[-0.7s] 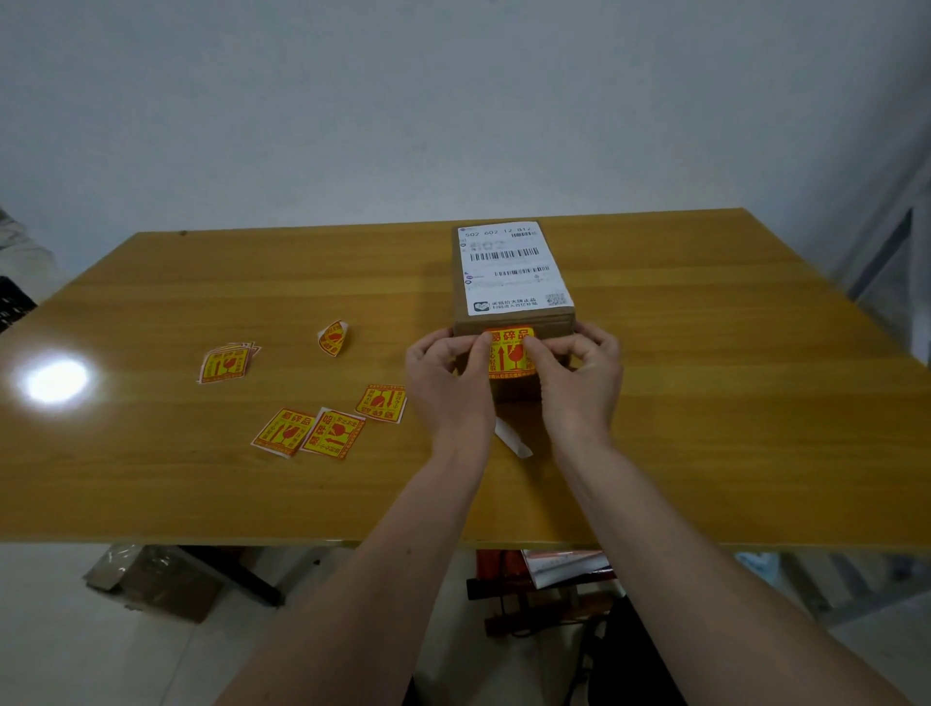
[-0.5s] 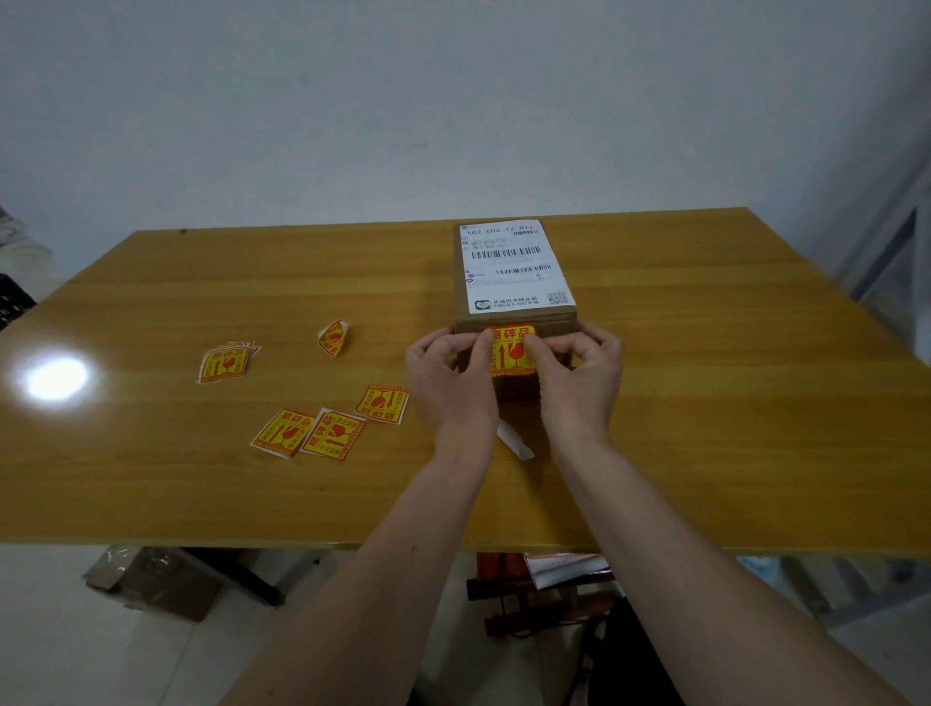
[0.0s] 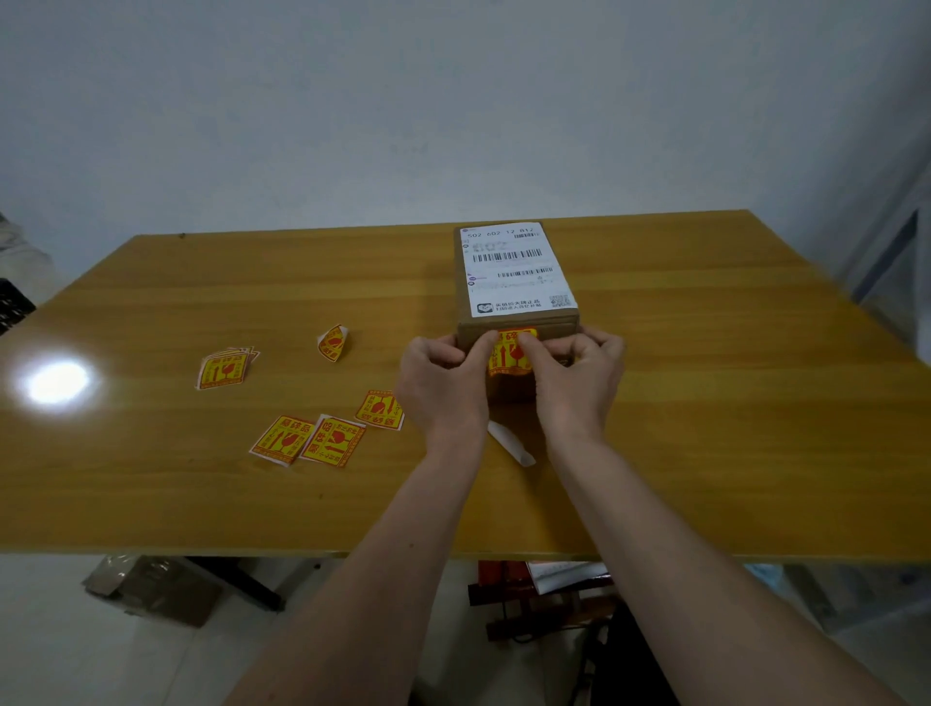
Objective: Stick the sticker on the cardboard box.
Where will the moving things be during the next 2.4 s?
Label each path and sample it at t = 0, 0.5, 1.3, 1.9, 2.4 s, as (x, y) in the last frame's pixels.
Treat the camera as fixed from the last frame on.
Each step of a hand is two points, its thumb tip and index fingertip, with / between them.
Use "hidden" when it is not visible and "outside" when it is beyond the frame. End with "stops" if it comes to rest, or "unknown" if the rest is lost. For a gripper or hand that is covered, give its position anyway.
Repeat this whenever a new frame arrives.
left hand: (493, 331)/(465, 353) (508, 361)/(464, 286) (487, 376)/(474, 298) (498, 363)/(473, 297) (472, 362)/(473, 294)
right hand: (521, 330)/(536, 352) (520, 337)/(584, 282) (521, 350)/(549, 284) (528, 359)/(550, 288) (554, 353)/(551, 286)

